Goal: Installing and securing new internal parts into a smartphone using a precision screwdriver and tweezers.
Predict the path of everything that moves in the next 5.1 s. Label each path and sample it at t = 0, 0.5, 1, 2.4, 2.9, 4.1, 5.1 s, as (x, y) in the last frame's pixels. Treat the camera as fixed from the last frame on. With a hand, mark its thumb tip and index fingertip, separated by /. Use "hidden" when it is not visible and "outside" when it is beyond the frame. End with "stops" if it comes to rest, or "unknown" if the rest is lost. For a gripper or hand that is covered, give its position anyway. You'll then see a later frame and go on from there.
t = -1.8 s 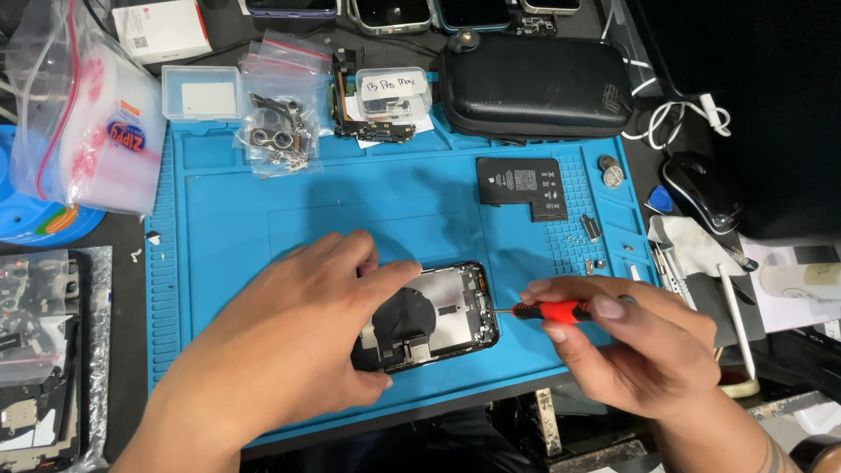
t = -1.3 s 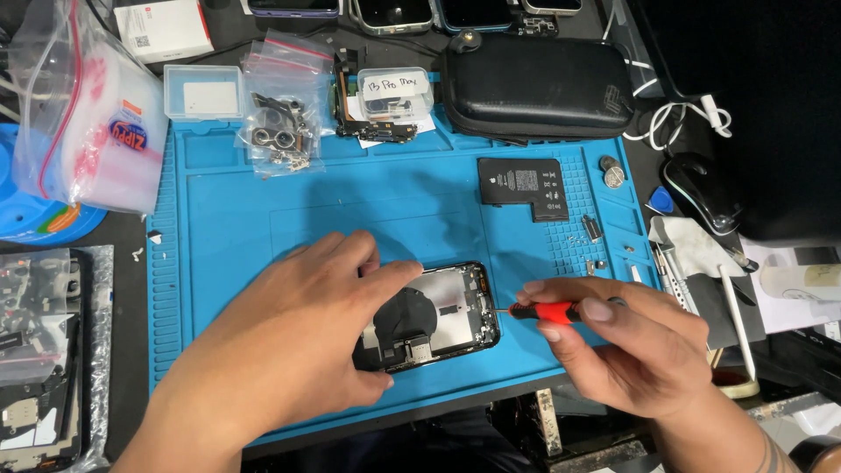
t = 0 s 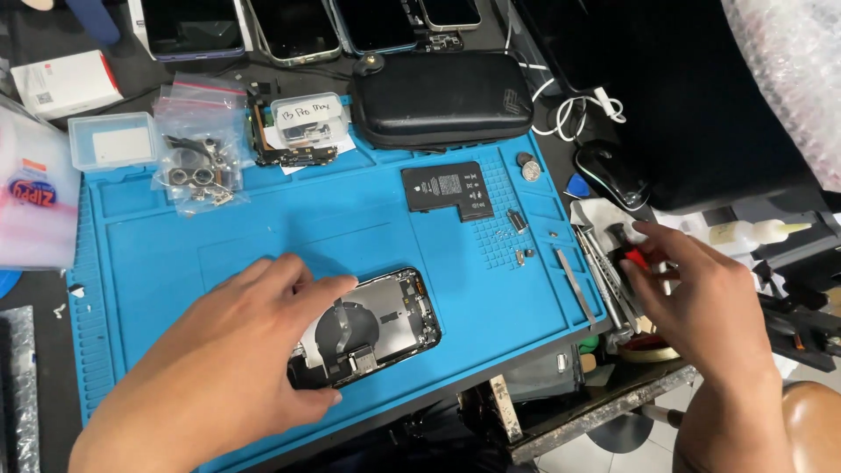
silver metal tweezers: (606, 268) (606, 268) (589, 244) (690, 166) (651, 149) (431, 315) (431, 315)
white cleaning cloth: (605, 221) (605, 221) (605, 221) (645, 196) (568, 182) stops
right hand: (632, 268)/(638, 230) (610, 272)/(614, 268) (607, 257)/(603, 242) (691, 176)/(704, 171) (656, 149)/(647, 121) (508, 317)/(457, 300) (504, 320)/(457, 302)

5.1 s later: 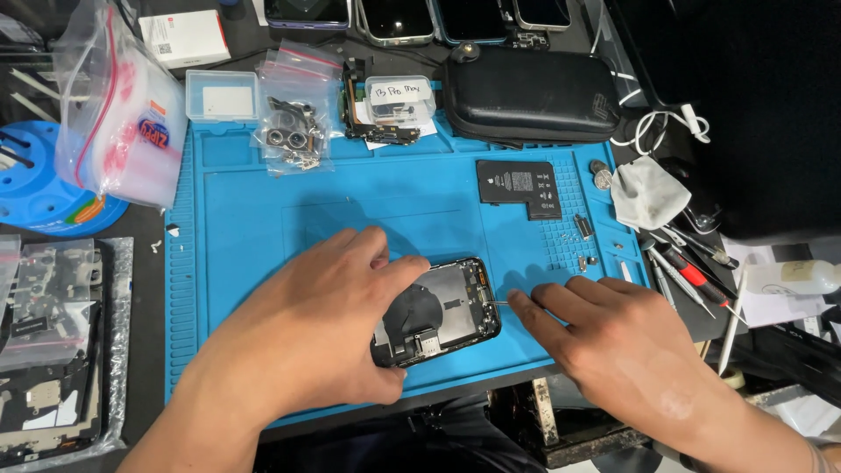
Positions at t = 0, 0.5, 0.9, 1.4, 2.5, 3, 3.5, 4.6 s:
silver metal tweezers: (507, 302) (512, 306) (578, 247) (577, 252) (479, 277) (493, 283) (525, 258) (616, 254)
right hand: (564, 321)/(519, 297) (555, 323)/(526, 301) (602, 261)/(590, 243) (609, 270)/(582, 241) (512, 289)/(498, 271) (484, 293)/(458, 279) (552, 280)/(543, 259) (630, 288)/(580, 233)

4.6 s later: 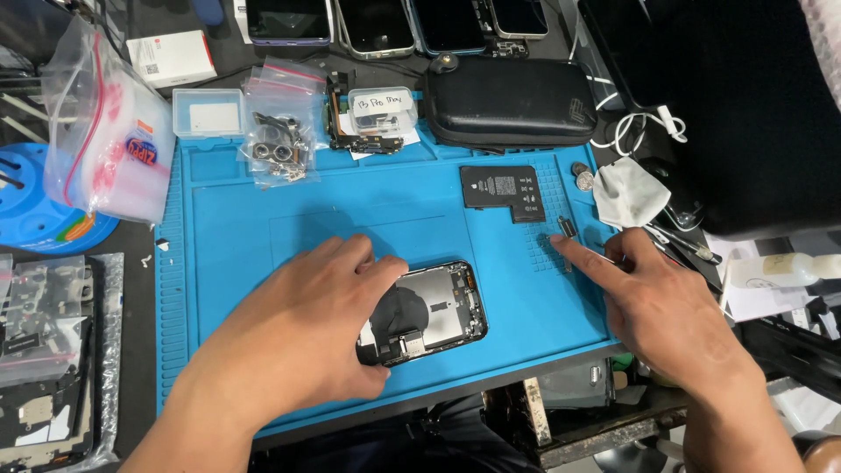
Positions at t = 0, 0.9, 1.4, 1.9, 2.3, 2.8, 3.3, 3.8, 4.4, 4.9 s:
silver metal tweezers: (598, 254) (567, 250) (578, 259) (587, 262) (607, 255) (667, 267) (636, 277) (644, 285) stops
left hand: (378, 379)/(392, 287) (378, 382)/(393, 285) (376, 381)/(391, 286) (377, 384)/(392, 286) (377, 380)/(393, 287) (372, 378)/(391, 278) (376, 379)/(392, 285) (372, 382)/(407, 282) (370, 378)/(409, 278) (375, 381)/(410, 276)
right hand: (613, 287)/(562, 234) (607, 276)/(575, 236) (603, 289)/(564, 252) (602, 300)/(553, 243) (627, 291)/(603, 239) (683, 304)/(680, 263) (638, 315)/(645, 280) (642, 311)/(646, 280) (696, 289)/(694, 269) (675, 277)/(674, 257)

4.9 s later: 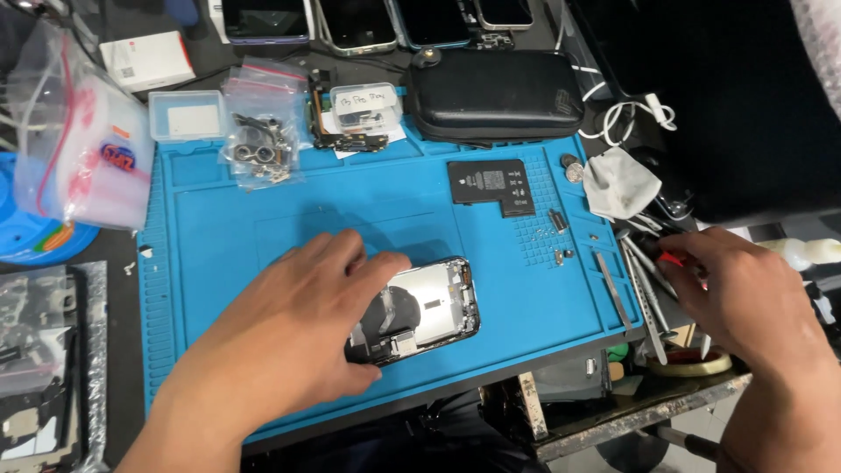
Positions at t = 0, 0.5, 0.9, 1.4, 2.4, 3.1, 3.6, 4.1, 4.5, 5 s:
red and black precision screwdriver: (671, 260) (694, 299) (528, 318) (524, 316) (507, 324) (511, 319) (511, 321) (510, 322) (514, 314) (514, 308)
right hand: (668, 266)/(667, 246) (688, 307)/(669, 281) (536, 334)/(561, 311) (536, 334)/(560, 310) (500, 358)/(525, 329) (531, 336)/(537, 316) (540, 343)/(545, 317) (541, 344)/(541, 320) (540, 331)/(556, 301) (541, 336)/(553, 296)

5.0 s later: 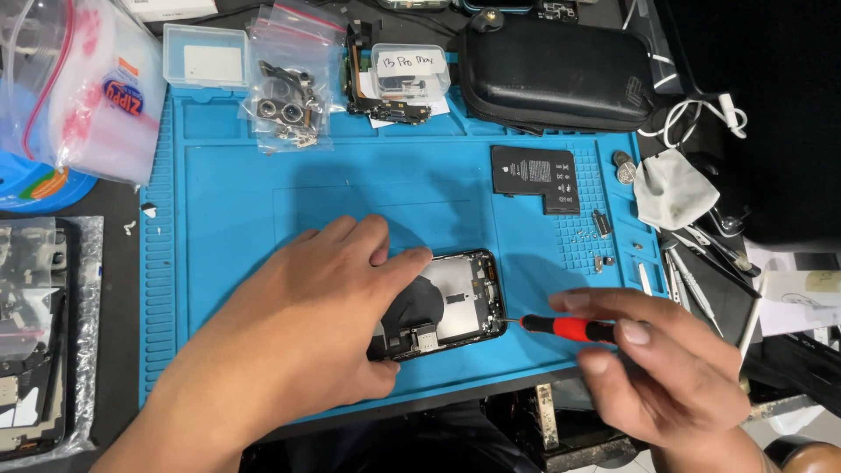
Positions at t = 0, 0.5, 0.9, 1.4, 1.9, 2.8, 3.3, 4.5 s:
right hand: (591, 360)/(621, 321) (555, 358)/(618, 332) (564, 353)/(634, 332) (562, 349)/(622, 329) (566, 348)/(625, 327) (552, 362)/(629, 348) (586, 351)/(630, 326) (561, 353)/(631, 332)

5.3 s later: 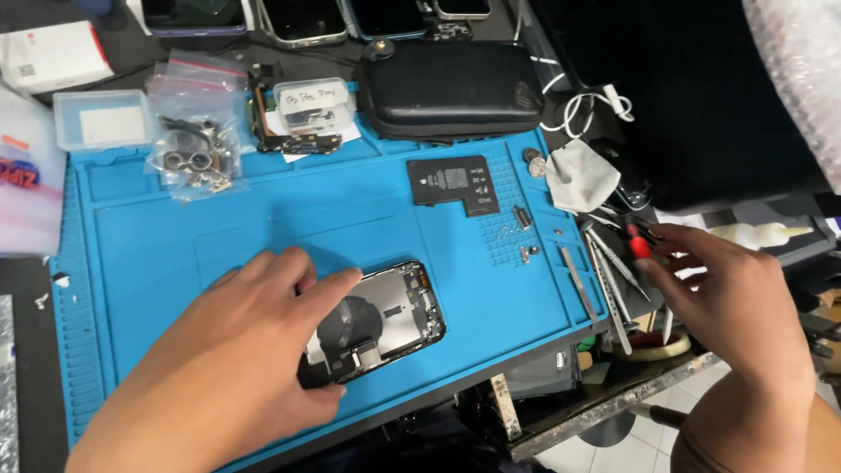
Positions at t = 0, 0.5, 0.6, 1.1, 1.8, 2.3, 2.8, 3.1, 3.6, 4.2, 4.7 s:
silver metal tweezers: (611, 279) (611, 279) (611, 279) (598, 250) (467, 317) (457, 318) (470, 312) (537, 251) (593, 225) (623, 263) (623, 263)
white stylus pen: (668, 325) hidden hidden hidden hidden hidden hidden hidden hidden (605, 347) (603, 351)
right hand: (645, 265)/(656, 232) (611, 302)/(609, 290) (608, 287)/(610, 282) (605, 271)/(607, 265) (491, 328)/(476, 312) (495, 328)/(467, 314) (503, 329)/(482, 317) (560, 264)/(553, 249) (608, 248)/(589, 213) (618, 374)/(614, 372) (620, 371)/(609, 363)

